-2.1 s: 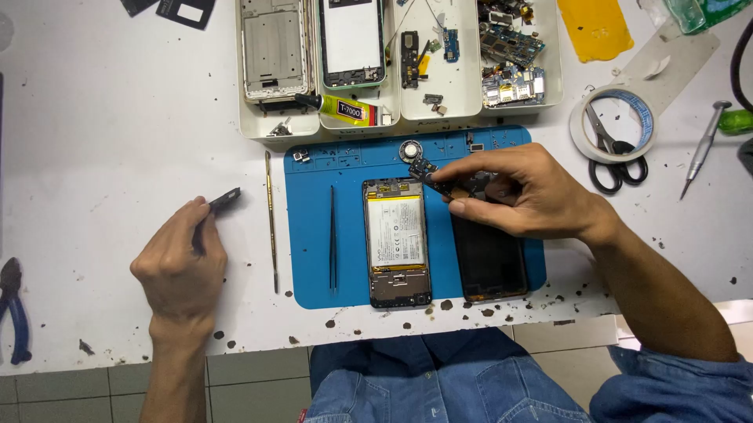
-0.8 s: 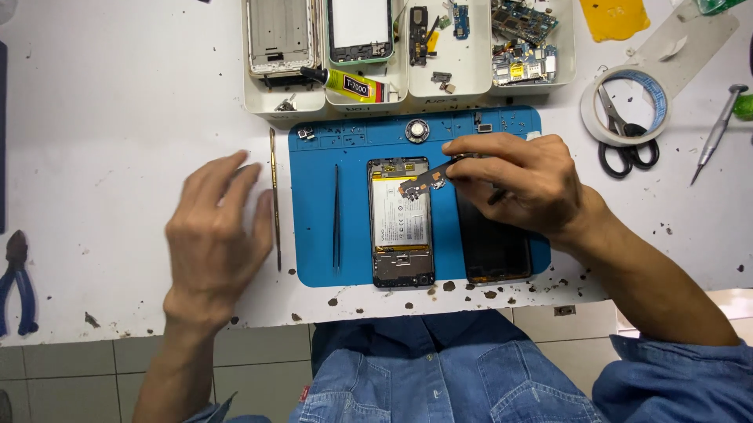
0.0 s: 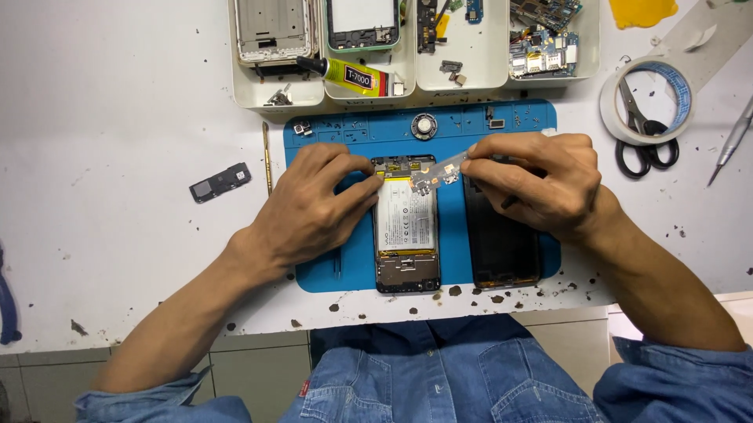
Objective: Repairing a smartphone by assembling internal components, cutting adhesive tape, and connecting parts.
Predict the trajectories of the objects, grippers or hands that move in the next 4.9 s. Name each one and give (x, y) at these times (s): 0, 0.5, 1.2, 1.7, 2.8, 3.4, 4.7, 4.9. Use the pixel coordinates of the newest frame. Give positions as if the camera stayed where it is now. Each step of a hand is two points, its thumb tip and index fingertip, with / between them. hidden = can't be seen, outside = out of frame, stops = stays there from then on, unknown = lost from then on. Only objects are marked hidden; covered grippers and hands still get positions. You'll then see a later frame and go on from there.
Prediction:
small charging port circuit board: (439, 174) (436, 172) (498, 79) (469, 88) (418, 152) (400, 163) stops
thin black pry tool: (509, 202) hidden hidden hidden (488, 166) (466, 176) (465, 171) (469, 170)
left hand: (377, 192)/(376, 178) (369, 189)/(376, 177) (376, 203)/(376, 179) (375, 203)/(375, 174) (367, 191)/(365, 178) (362, 178)/(364, 167) (362, 189)/(380, 169) (365, 184)/(382, 162)
right hand: (475, 161)/(466, 166) (478, 184)/(464, 172) (498, 111)/(513, 85) (494, 109)/(490, 84) (438, 167)/(429, 139) (428, 172)/(419, 147) (427, 168)/(427, 147) (431, 167)/(430, 153)

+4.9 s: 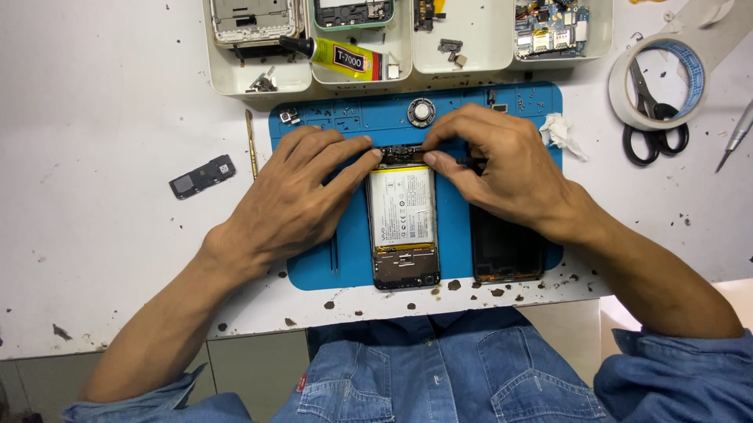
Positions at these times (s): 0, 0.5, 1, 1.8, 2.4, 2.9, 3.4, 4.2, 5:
small charging port circuit board: (402, 154) (403, 178) (406, 177) (412, 182) stops
roll of white adhesive tape: (658, 82) (658, 82) (658, 82) (658, 82) (658, 82) (658, 82) (660, 80) (536, 122) (505, 102)
thin black pry tool: (471, 161) (476, 198) hidden hidden (440, 184) (441, 179) (441, 179) hidden hidden
left hand: (359, 177)/(377, 154) (368, 190)/(373, 186) (367, 191)/(382, 167) (369, 180)/(370, 152) (349, 170)/(366, 157) (344, 172)/(368, 166) (366, 209)/(375, 196) (532, 201)/(584, 7) (480, 149)/(503, 79)
right hand: (429, 158)/(429, 143) (436, 206)/(430, 186) (449, 195)/(427, 179) (473, 151)/(446, 125) (443, 166)/(441, 139) (713, 101)/(725, 59) (622, 100)/(631, 85) (529, 189)/(540, 179) (504, 171)/(502, 162)

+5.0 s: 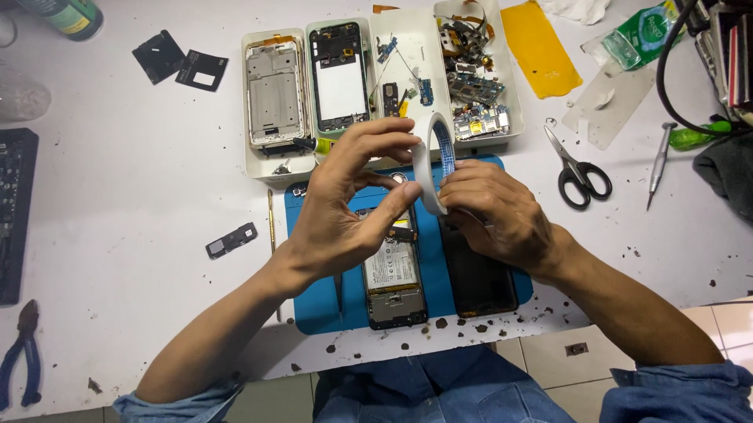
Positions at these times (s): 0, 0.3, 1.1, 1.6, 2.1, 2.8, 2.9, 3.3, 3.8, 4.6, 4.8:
roll of white adhesive tape: (434, 162) (430, 162) (402, 180) (386, 170) (406, 160) (402, 178) (400, 180) (401, 181) (403, 175) (410, 178) (409, 177)
black-handled scissors: (573, 169) (573, 169) (573, 169) (582, 162) (580, 161) (475, 182) (475, 186) (473, 187) (474, 183) (478, 195) (496, 178)
left hand: (416, 188)/(417, 146) (419, 185)/(412, 143) (404, 186)/(404, 132) (387, 186)/(384, 126) (398, 186)/(380, 108) (404, 199)/(402, 134) (402, 200)/(406, 140) (403, 202)/(418, 160) (403, 204)/(417, 155) (411, 210)/(416, 147) (412, 213)/(405, 135)
right hand: (448, 210)/(444, 203) (436, 211)/(436, 203) (534, 199)/(536, 155) (594, 188)/(598, 151) (588, 188)/(570, 144) (494, 213)/(457, 151) (490, 218)/(449, 156) (489, 210)/(445, 162) (496, 201)/(443, 166) (497, 214)/(444, 167) (504, 216)/(464, 145)

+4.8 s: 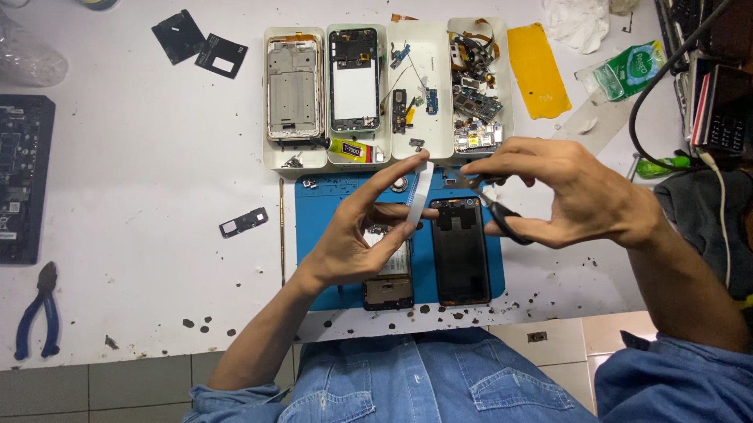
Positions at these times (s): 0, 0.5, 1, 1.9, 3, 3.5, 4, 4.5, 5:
roll of white adhesive tape: (419, 196) (412, 190) (409, 190) (560, 188) (571, 175) stops
black-handled scissors: (488, 203) (565, 191) (559, 194) stops
small piece of white tape: hidden (396, 138) (391, 138) (354, 186) (395, 181) (399, 176) (403, 180) (413, 182) (425, 187)
left hand: (417, 223)/(419, 160) (414, 225)/(397, 148) (410, 224)/(386, 141) (354, 201)/(352, 163) (387, 205)/(391, 175) (393, 226)/(394, 168) (395, 233)/(400, 176) (396, 237)/(400, 171) (368, 205)/(381, 191)
right hand: (490, 231)/(465, 170) (566, 209)/(572, 188) (558, 210)/(563, 192) (533, 218)/(586, 149) (397, 189)/(394, 174) (410, 179)/(404, 179) (412, 182)/(407, 181) (415, 186)/(418, 189) (423, 190)/(432, 190)

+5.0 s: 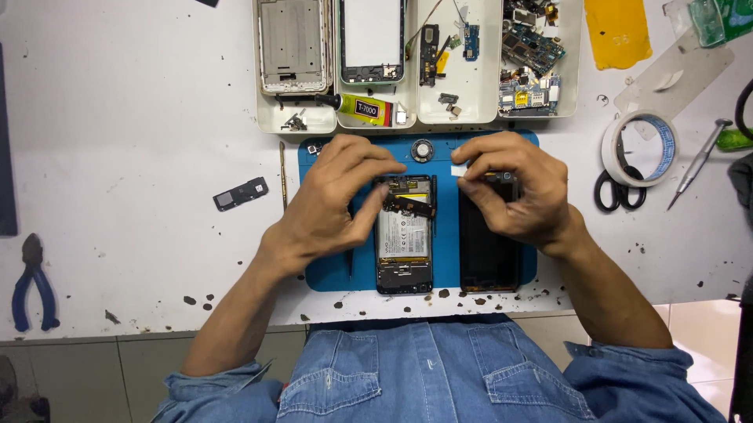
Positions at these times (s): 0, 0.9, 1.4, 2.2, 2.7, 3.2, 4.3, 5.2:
small charging port circuit board: (408, 207) (412, 207) (408, 181) stops
small piece of white tape: (459, 170) (460, 155) (450, 171) (429, 178) (425, 182) stops
left hand: (385, 186)/(402, 170) (408, 209)/(408, 202) (403, 185)/(413, 173) (403, 184)/(411, 174) (405, 187)/(418, 176) stops
right hand: (456, 175)/(468, 176) (458, 163)/(458, 138) (454, 173)/(458, 165) (438, 179)/(429, 174) (437, 181)/(446, 148) (436, 178)/(448, 147) (429, 177)/(446, 138) (432, 180)/(449, 132)

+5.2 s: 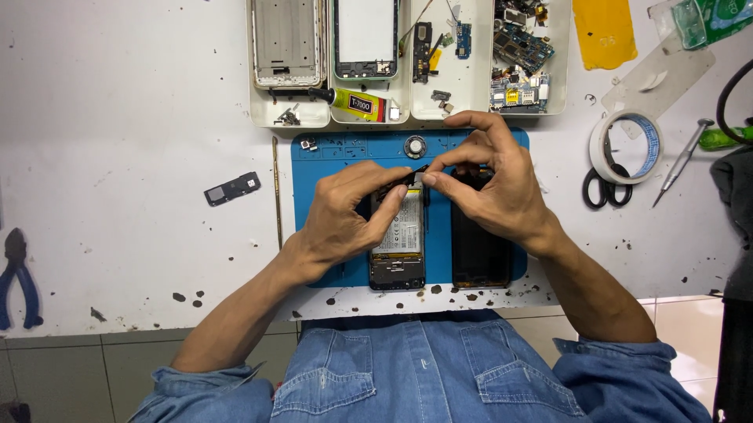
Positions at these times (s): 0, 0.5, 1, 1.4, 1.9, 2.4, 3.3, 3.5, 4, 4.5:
right hand: (426, 174)/(443, 127) (425, 172)/(446, 125) (423, 178)/(422, 168) (422, 185)/(419, 177) (424, 185)/(415, 172) (421, 180)/(417, 176) (424, 182)/(418, 173) (421, 182)/(418, 174) (431, 175)/(420, 170) (434, 168)/(421, 166)

